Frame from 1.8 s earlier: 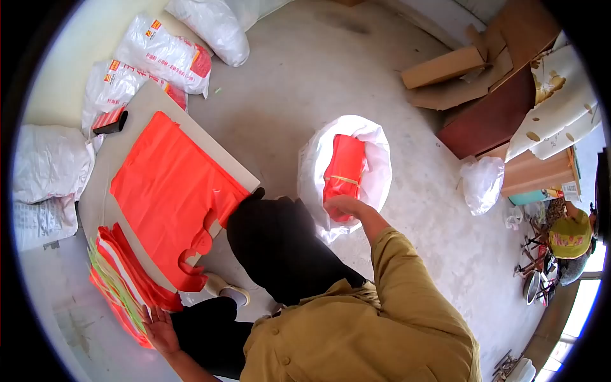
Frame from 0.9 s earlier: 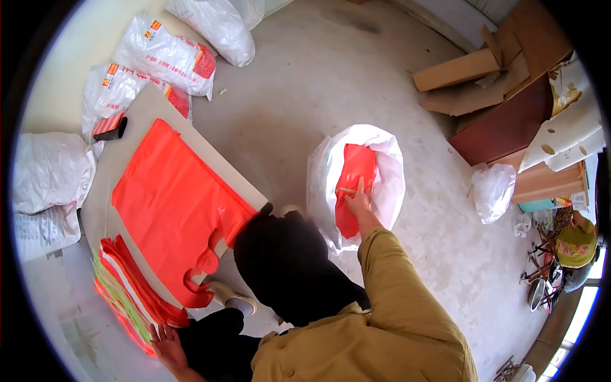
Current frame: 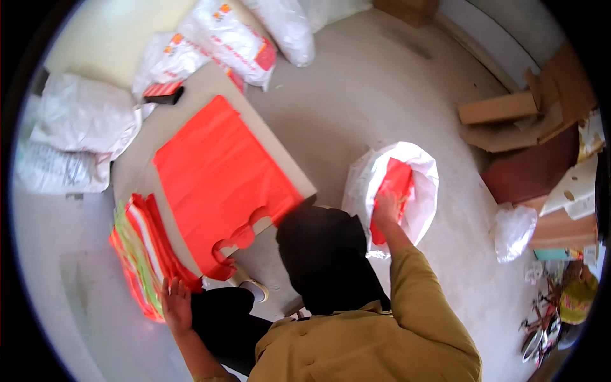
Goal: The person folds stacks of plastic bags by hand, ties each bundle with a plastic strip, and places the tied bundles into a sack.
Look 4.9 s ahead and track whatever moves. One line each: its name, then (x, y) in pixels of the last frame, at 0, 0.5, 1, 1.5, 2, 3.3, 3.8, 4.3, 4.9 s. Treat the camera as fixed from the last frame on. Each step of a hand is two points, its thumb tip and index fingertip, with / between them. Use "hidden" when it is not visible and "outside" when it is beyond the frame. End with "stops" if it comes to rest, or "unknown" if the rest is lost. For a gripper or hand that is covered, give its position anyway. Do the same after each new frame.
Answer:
tied bundle of red plastic bags: (393, 191) (384, 179) stops
left hand: (159, 294)/(165, 277) (161, 290)/(167, 274) (159, 297)/(166, 278) (176, 273)/(186, 258) (208, 280)/(209, 269) (229, 240)/(234, 238) (197, 260)/(191, 255) (190, 253)/(187, 248) (204, 262)/(196, 255)
right hand: (376, 208)/(377, 196) outside unknown

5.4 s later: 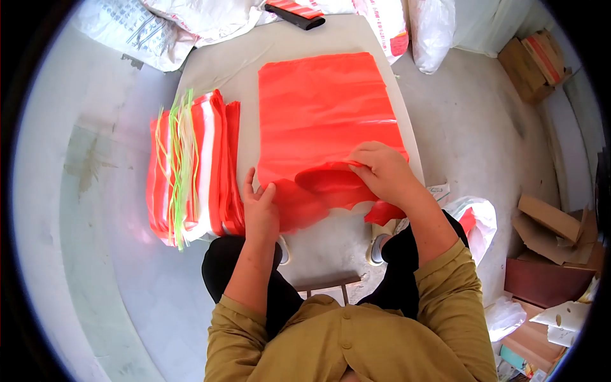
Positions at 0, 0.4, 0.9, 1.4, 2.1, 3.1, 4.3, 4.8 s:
thin stack of red plastic bags: (328, 124) (332, 117) (330, 109) (330, 113) (333, 113) (345, 110) (325, 146) (333, 147)
left hand: (272, 184)/(254, 167) (270, 161)/(254, 137) (276, 155)/(268, 130) (283, 156)/(284, 149) (280, 148)/(279, 143) (299, 168)/(299, 165) (340, 220)/(343, 210) (341, 217)/(344, 209)
right hand: (357, 166)/(354, 162) (360, 148)/(357, 144) (358, 146)/(354, 143) (355, 163)/(350, 153) (389, 173)/(375, 155) (428, 145)/(422, 135) (366, 158)/(368, 126) (383, 173)/(399, 155)

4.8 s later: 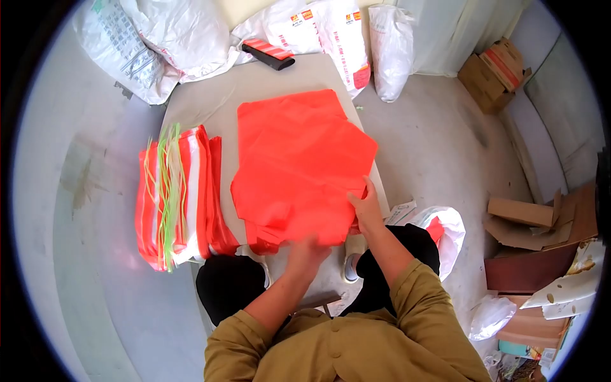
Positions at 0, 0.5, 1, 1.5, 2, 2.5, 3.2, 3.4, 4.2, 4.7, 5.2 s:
thin stack of red plastic bags: (304, 175) (295, 166) (287, 161) (292, 161) (292, 155) (289, 156) (290, 156) (289, 155) (289, 156) stops
left hand: (314, 233)/(316, 227) (329, 223)/(338, 222) (332, 206)/(344, 210) (292, 226)/(293, 215) (285, 214)/(287, 195) (295, 212)/(295, 194) (285, 208)/(287, 189) (283, 210)/(283, 188) (290, 222)/(281, 186) (285, 214)/(291, 199) (278, 209)/(288, 201)
right hand: (348, 193)/(362, 177) (342, 174)/(346, 154) (340, 184)/(344, 160) (353, 183)/(354, 168) (310, 188)/(311, 159) (310, 187)/(310, 158) (304, 202)/(284, 186) (302, 202)/(282, 185) (298, 206)/(280, 184) (312, 225)/(304, 219) (306, 226)/(303, 222)

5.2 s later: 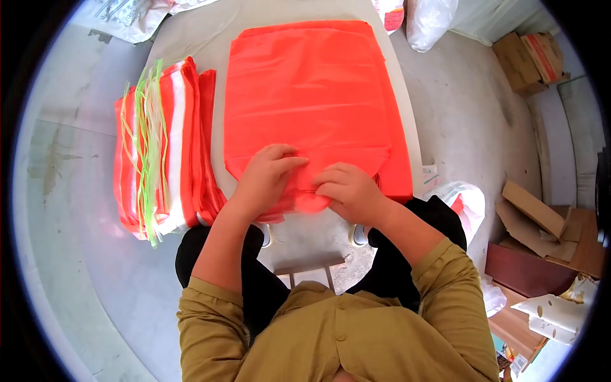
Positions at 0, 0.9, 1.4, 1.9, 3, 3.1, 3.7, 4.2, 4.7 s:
thin stack of red plastic bags: (306, 104) (303, 102) (308, 100) (310, 100) (309, 120) (310, 119) (308, 120) (310, 122) (320, 131)
left hand: (288, 170)/(302, 160) (296, 169)/(300, 160) (296, 186)/(306, 160) (273, 178)/(288, 153) (258, 159)/(245, 147) (256, 162)/(244, 148) (254, 179)/(256, 153) (240, 177)/(254, 157) (239, 185)/(243, 171)
right hand: (325, 197)/(322, 192) (326, 190)/(315, 182) (332, 182)/(315, 169) (334, 172)/(317, 157) (366, 140)/(369, 122) (365, 139)/(368, 122) (372, 164)/(349, 143) (381, 154)/(359, 137) (391, 154)/(378, 144)

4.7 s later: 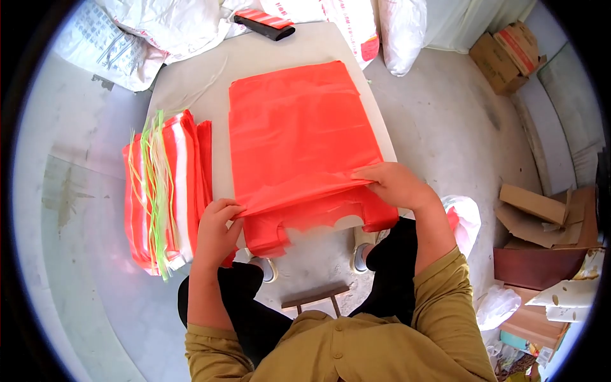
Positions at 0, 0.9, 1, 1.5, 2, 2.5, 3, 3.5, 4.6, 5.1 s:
thin stack of red plastic bags: (304, 170) (308, 167) (307, 166) (312, 168) (309, 170) (310, 173) (307, 173) (309, 181) (307, 170) (302, 175)
left hand: (238, 222)/(241, 211) (250, 190)/(240, 178) (249, 189)/(240, 176) (243, 192)/(237, 180) (231, 185)/(234, 175) (252, 200)/(243, 179) (251, 209)/(261, 187) (244, 200)/(242, 187) (238, 185)/(237, 174) (247, 191)/(238, 172)
right hand: (369, 182)/(357, 175) (373, 150)/(375, 138) (369, 150)/(369, 136) (387, 156)/(379, 143) (382, 166)/(373, 147) (382, 162)/(378, 136) (363, 187)/(340, 168) (385, 175)/(374, 162) (375, 151)/(369, 143) (359, 154)/(361, 135)

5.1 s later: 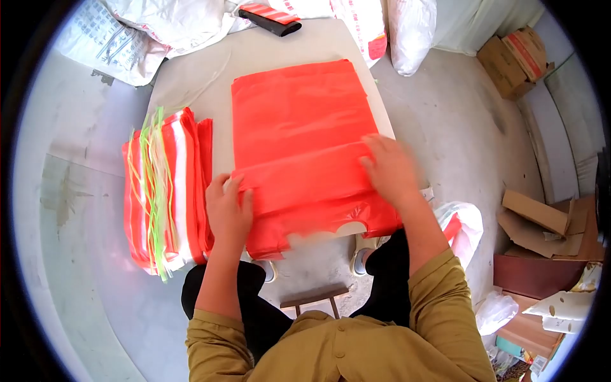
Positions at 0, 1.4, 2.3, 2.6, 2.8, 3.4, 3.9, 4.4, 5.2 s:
yellow-green plastic strip: hidden hidden hidden hidden hidden (313, 166) (349, 160) (343, 159) (364, 168)
left hand: (248, 194)/(239, 174) (266, 204)/(276, 183) (189, 211)/(173, 205) (189, 211)/(174, 205) (187, 211)/(177, 205) (253, 214)/(260, 205) (304, 206)/(311, 179) (303, 189)/(311, 169) (298, 192)/(292, 177)
right hand: (365, 160)/(368, 139) (322, 194)/(310, 173) (306, 215)/(293, 189) (305, 215)/(292, 192) (301, 217)/(290, 194) (310, 191)/(298, 179) (350, 189)/(336, 169) (346, 186)/(335, 176) (361, 173)/(364, 173)

